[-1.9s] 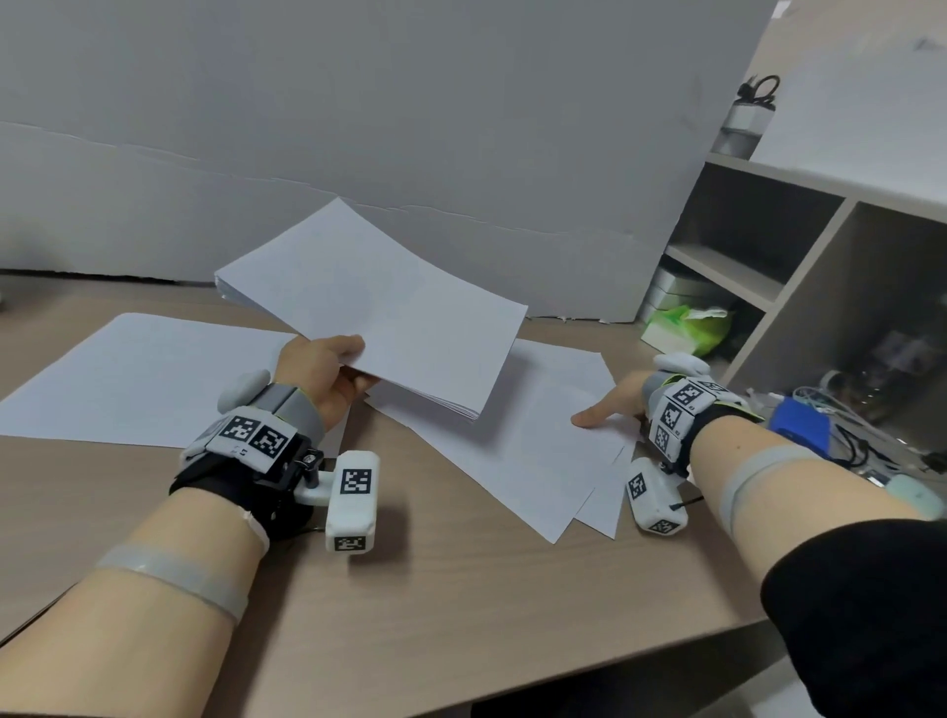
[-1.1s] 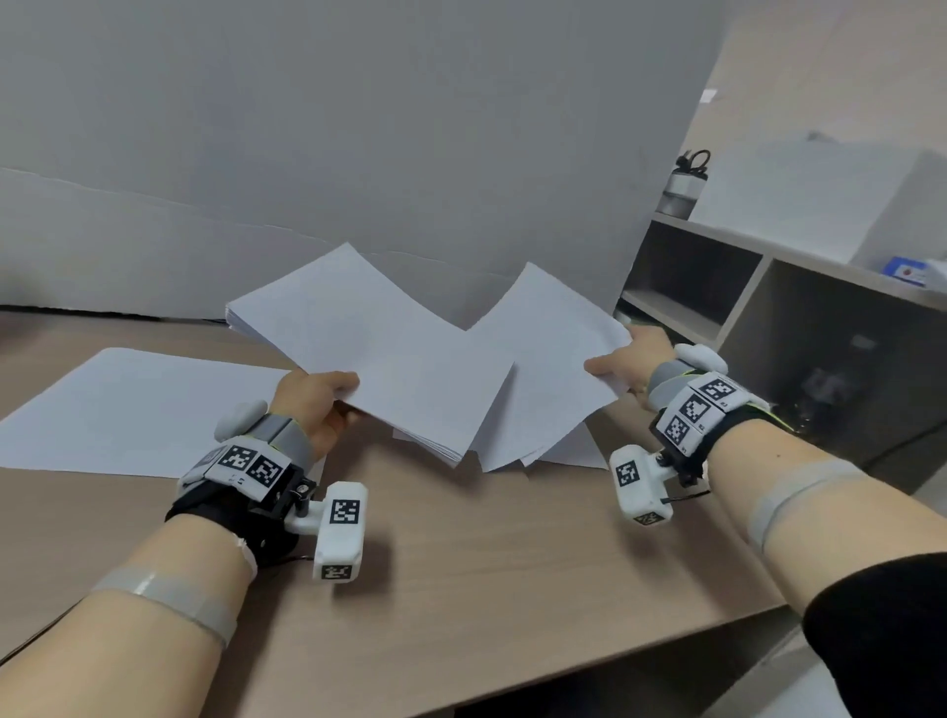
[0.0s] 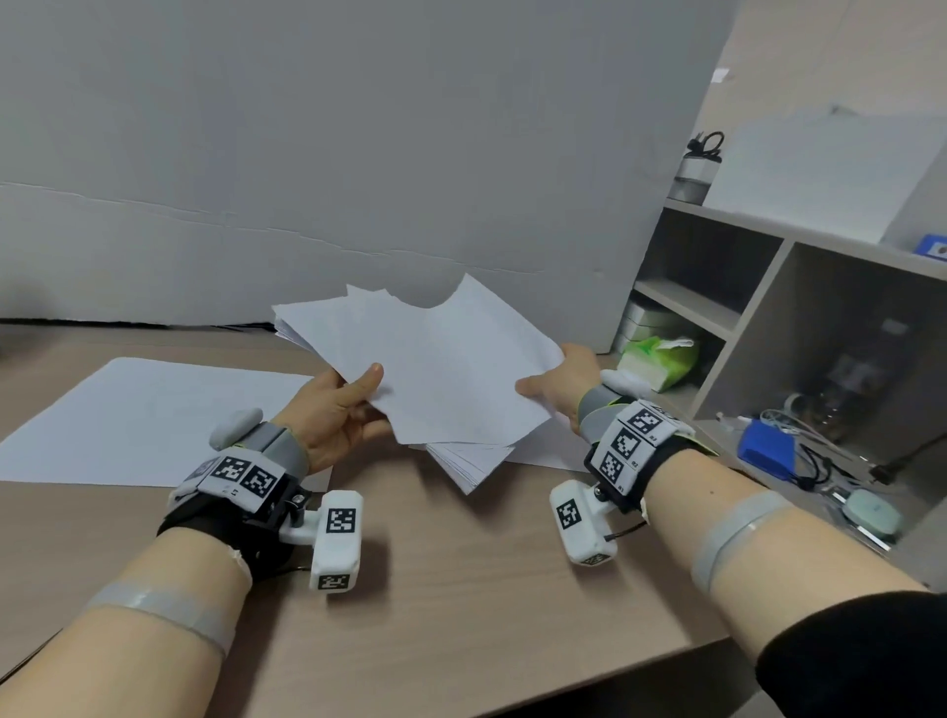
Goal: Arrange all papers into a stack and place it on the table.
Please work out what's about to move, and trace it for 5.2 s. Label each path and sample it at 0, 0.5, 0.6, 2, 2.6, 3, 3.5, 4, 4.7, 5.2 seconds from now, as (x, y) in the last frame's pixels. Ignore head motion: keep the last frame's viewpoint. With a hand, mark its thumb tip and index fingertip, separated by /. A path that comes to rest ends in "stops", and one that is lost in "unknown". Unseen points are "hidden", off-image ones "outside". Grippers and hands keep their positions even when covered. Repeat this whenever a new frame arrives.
stack of white paper: (400, 382) (402, 415) (391, 391) (220, 279) (388, 315) (418, 332) (409, 334) (405, 336) (431, 386) (444, 417)
small bunch of white sheets: (441, 367) (427, 412) hidden hidden hidden hidden hidden hidden hidden hidden
white paper sheet: (155, 422) (155, 422) (155, 422) (303, 414) (492, 445) (517, 456) (514, 463) (520, 462) (584, 268) (474, 380)
white paper sheet: (545, 444) (545, 444) (545, 444) (545, 444) (545, 444) (545, 444) (619, 481) (609, 474) hidden hidden
left hand: (383, 371)/(393, 364) (358, 429)/(372, 403) (345, 419)/(359, 388) (213, 342)/(212, 317) (375, 365)/(378, 336) (403, 373)/(408, 350) (395, 379)/(398, 351) (389, 378)/(386, 358) (398, 411)/(403, 387) (399, 394)/(425, 389)
right hand: (512, 385)/(532, 365) (493, 394)/(515, 391) (507, 375)/(521, 392) (392, 390)/(401, 375) (553, 444)/(585, 420) (565, 458)/(618, 443) (582, 469)/(638, 461) (585, 469)/(619, 463) (614, 277)/(623, 267) (529, 397)/(539, 400)

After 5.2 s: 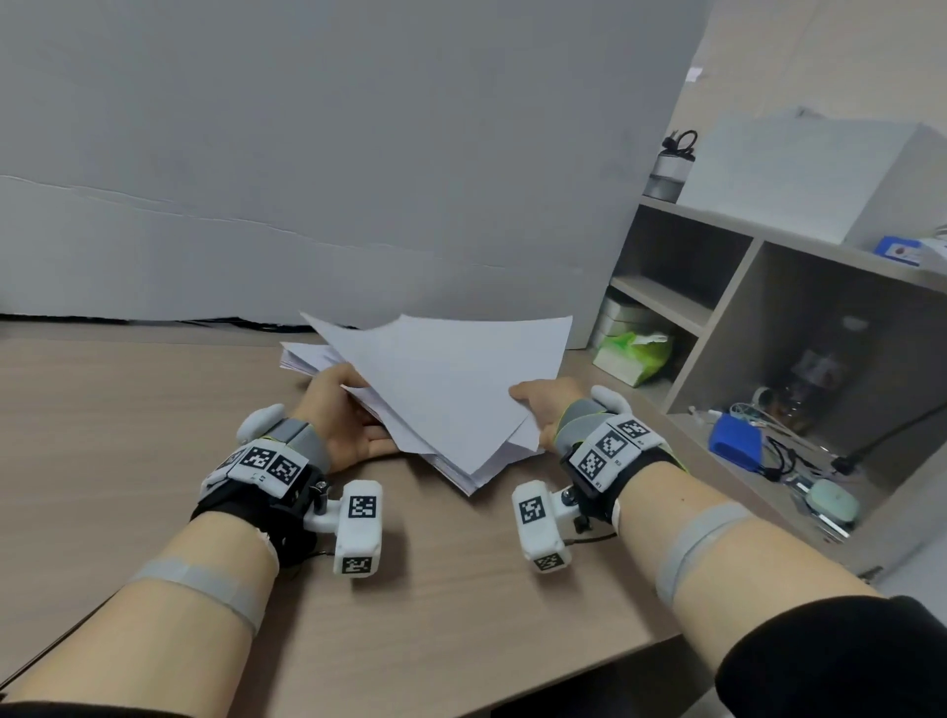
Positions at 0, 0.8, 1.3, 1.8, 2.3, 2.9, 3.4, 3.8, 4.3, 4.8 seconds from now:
stack of white paper: (422, 415) (415, 407) (397, 442) (388, 436) (375, 333) (329, 243) (330, 256) (335, 263) stops
left hand: (376, 392)/(402, 386) (341, 426)/(353, 400) (328, 432)/(342, 418) (333, 415)/(334, 417) (312, 336)/(316, 300) (276, 253)/(254, 216) (269, 226)/(238, 176) (275, 239)/(263, 266) (287, 251)/(258, 239) (289, 272)/(271, 257)
right hand: (508, 394)/(517, 396) (528, 392)/(531, 399) (455, 389)/(484, 398) (414, 365)/(433, 373) (429, 336)/(433, 332) (385, 279)/(394, 270) (382, 237)/(421, 204) (382, 262)/(388, 255) (370, 269)/(373, 258) (366, 276)/(385, 266)

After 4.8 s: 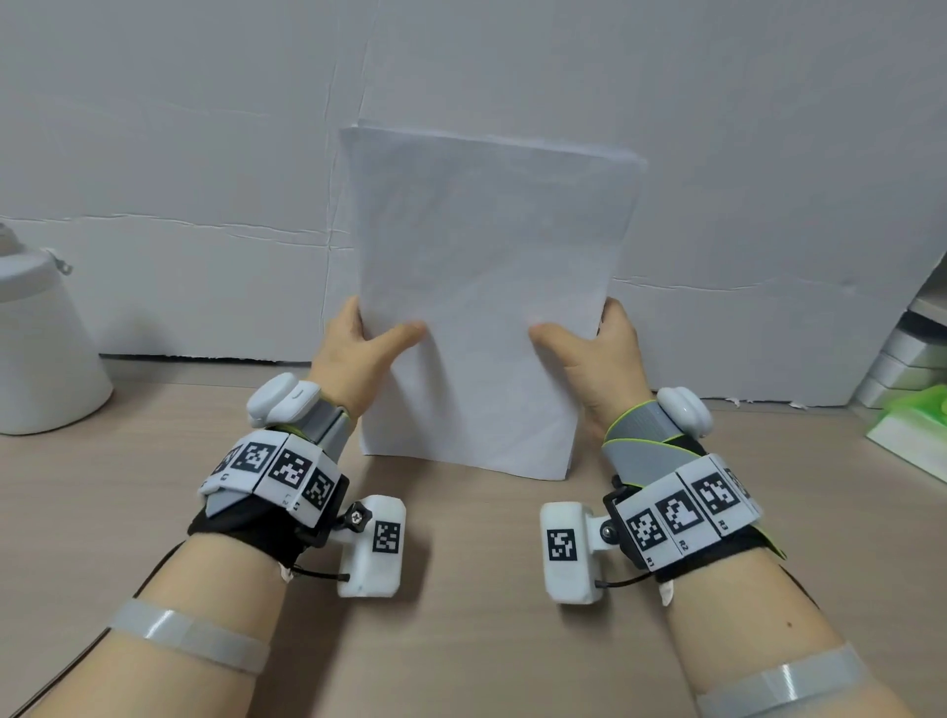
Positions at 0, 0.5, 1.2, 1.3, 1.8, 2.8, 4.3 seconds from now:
stack of white paper: (481, 308) (454, 260) (480, 263) (497, 330) (500, 380) (502, 386) (498, 388)
left hand: (429, 323)/(410, 298) (398, 294)/(383, 269) (316, 284)/(289, 265) (345, 315)/(325, 289) (385, 340)/(366, 303) (376, 300)/(369, 240) (380, 374)/(387, 338)
right hand: (530, 325)/(555, 305) (535, 335)/(538, 334) (597, 311)/(606, 291) (619, 332)/(621, 326) (623, 365)/(641, 328) (646, 336)/(724, 252) (613, 376)/(616, 349)

